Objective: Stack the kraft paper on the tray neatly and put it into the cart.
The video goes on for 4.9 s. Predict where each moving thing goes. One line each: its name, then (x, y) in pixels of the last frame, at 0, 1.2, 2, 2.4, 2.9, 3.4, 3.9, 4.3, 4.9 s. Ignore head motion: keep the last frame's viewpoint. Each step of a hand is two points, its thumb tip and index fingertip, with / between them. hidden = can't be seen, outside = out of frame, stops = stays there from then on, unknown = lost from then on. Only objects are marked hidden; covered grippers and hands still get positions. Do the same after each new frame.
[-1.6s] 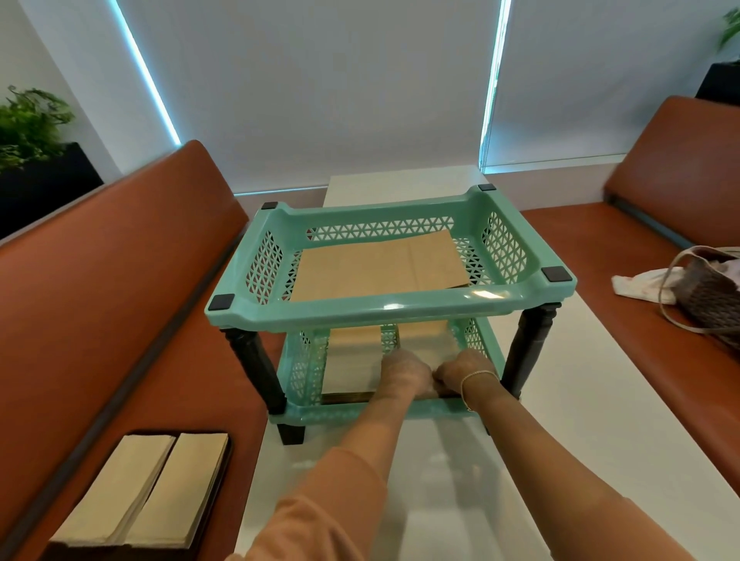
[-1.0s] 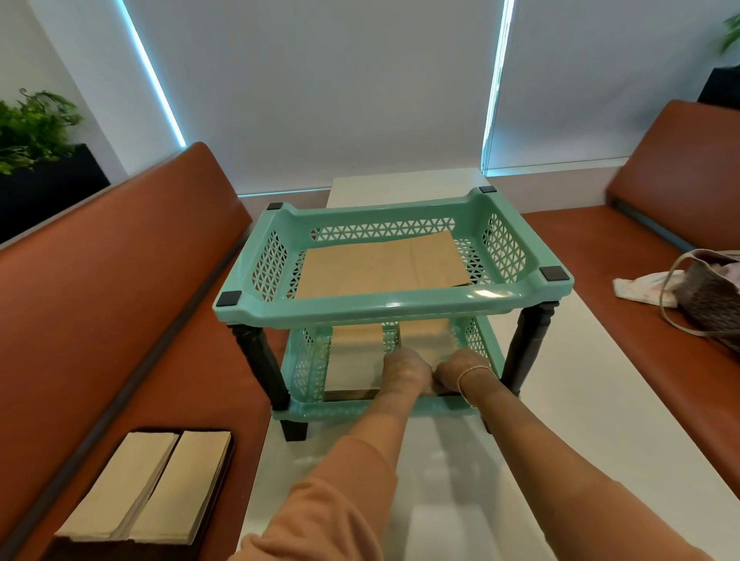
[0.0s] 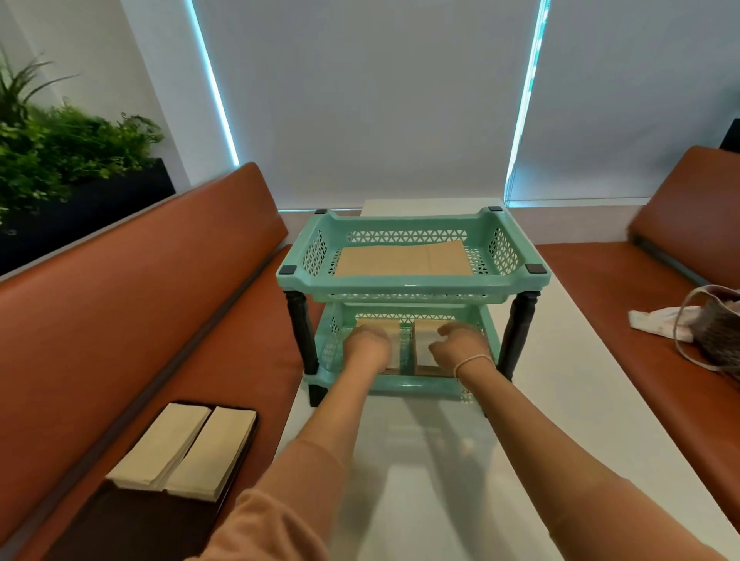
stack of kraft paper bags: (213, 452) (213, 452) (209, 444) (212, 444) (202, 447) (219, 434) (322, 465) (415, 471) (418, 446)
left hand: (378, 338)/(385, 339) (152, 487)/(142, 490) (197, 462)/(184, 497) (206, 471)/(201, 490) (188, 463)/(168, 464) (180, 458)/(183, 437) (275, 485)/(278, 455) (371, 459)/(353, 438) (369, 435)/(354, 405)
right hand: (441, 343)/(441, 333) (190, 460)/(210, 441) (209, 497)/(212, 496) (214, 488)/(216, 488) (209, 460)/(219, 447) (235, 420)/(276, 377) (363, 467)/(370, 455) (448, 475)/(470, 460) (451, 453)/(477, 433)

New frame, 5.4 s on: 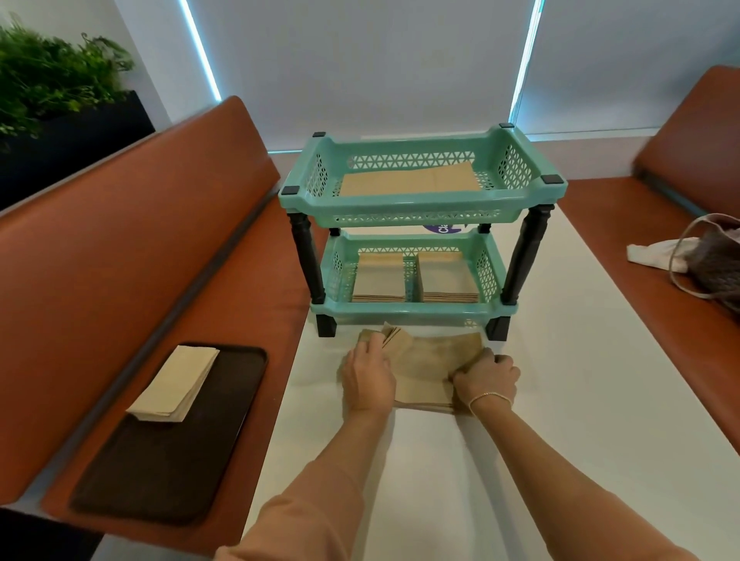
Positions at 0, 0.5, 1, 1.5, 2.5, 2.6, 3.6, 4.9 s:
stack of kraft paper bags: (428, 367) (426, 369) (441, 440) (443, 452) (431, 403) (441, 407) (440, 452) (415, 72)
left hand: (386, 359)/(382, 342) (381, 355)/(360, 329) (411, 428)/(383, 391) (399, 425)/(387, 398) (433, 407)/(416, 380) (443, 411)/(423, 379) (398, 457)/(392, 430) (382, 102)/(351, 100)
right hand: (457, 369)/(483, 354) (465, 369)/(495, 341) (472, 436)/(484, 411) (488, 444)/(489, 427) (440, 450)/(457, 400) (450, 447)/(459, 412) (490, 460)/(490, 416) (475, 100)/(478, 104)

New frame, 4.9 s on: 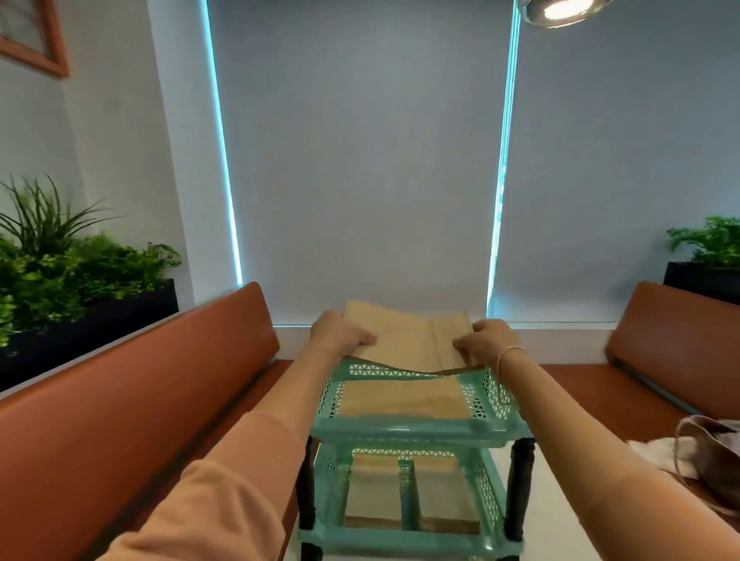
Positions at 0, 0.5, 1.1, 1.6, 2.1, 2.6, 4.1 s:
stack of kraft paper bags: (408, 339) (405, 394) (406, 395) (407, 409) stops
left hand: (382, 340)/(357, 332) (376, 376)/(347, 363) (374, 396)/(348, 382) (415, 374)/(404, 360) outside outside outside
right hand: (455, 341)/(458, 343) (441, 390)/(452, 391) (450, 389)/(450, 394) (440, 377)/(442, 359) outside outside outside

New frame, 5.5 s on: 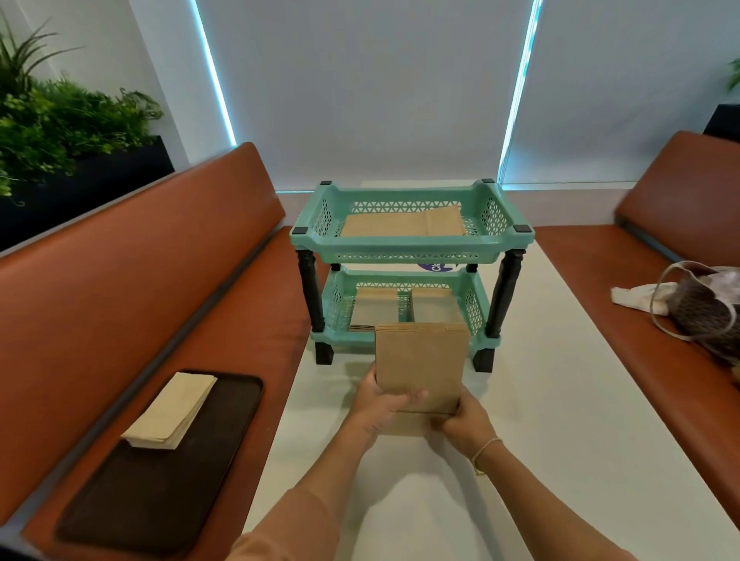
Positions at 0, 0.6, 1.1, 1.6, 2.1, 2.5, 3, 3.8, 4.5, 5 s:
stack of kraft paper bags: (421, 376) (415, 378) (423, 396) (428, 383) (421, 209) (402, 184) (406, 228) (407, 235) (408, 221) (408, 221)
left hand: (426, 395)/(403, 362) (417, 371)/(404, 350) (379, 393)/(372, 372) (395, 384)/(384, 362) (378, 194)/(359, 176) (369, 171)/(360, 173) (372, 207)/(350, 210) (369, 219)/(351, 220) (371, 197)/(355, 197) (182, 269)/(178, 268)
right hand: (433, 418)/(432, 384) (441, 425)/(440, 414) (463, 390)/(467, 364) (465, 393)/(465, 372) (464, 209)/(484, 180) (439, 176)/(447, 176) (438, 201)/(450, 206) (439, 214)/(455, 217) (429, 179)/(453, 149) (260, 280)/(246, 270)

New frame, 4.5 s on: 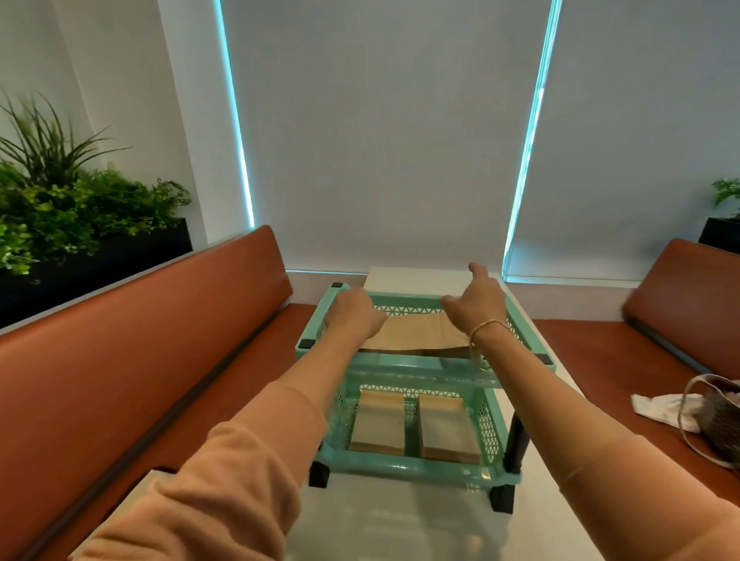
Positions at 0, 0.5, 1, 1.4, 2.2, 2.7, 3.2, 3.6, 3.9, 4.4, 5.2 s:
stack of kraft paper bags: (129, 503) (129, 503) (129, 503) (129, 503) (110, 501) (104, 500) (86, 489) (215, 552) outside outside outside
left hand: (381, 310)/(364, 307) (173, 392)/(169, 388) (46, 559)/outside (62, 552)/outside (117, 532)/outside (110, 533)/(77, 538) (70, 506)/(77, 466) (188, 544)/(184, 498) outside/(331, 503) (384, 537)/(382, 484) outside/(375, 558)
right hand: (440, 297)/(465, 268) (256, 407)/(242, 396) (158, 518)/(161, 509) (122, 533)/(135, 521) outside/(126, 543) outside/(138, 527) (156, 497)/(176, 468) (288, 532)/(308, 495) outside/(456, 553) outside/(475, 560) outside

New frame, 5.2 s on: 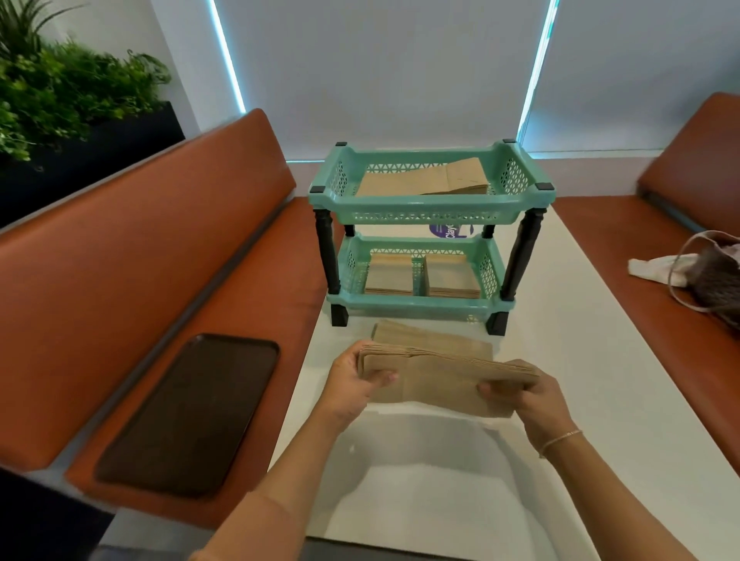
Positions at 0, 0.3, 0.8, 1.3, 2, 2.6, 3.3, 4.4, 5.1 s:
stack of kraft paper bags: (445, 381) (441, 412) (437, 422) (436, 421) (413, 376) (440, 388) (441, 406) (444, 413) (436, 135)
left hand: (399, 378)/(391, 348) (414, 421)/(385, 374) (406, 425)/(387, 397) (398, 416)/(393, 389) (415, 400)/(401, 380) (445, 414)/(421, 375) (394, 396)/(388, 372) (408, 426)/(397, 400) (385, 141)/(358, 126)
right hand: (479, 391)/(487, 375) (460, 435)/(472, 407) (465, 440)/(470, 419) (471, 438)/(471, 425) (445, 435)/(456, 387) (444, 435)/(452, 405) (506, 410)/(501, 383) (484, 439)/(486, 432) (485, 161)/(497, 133)

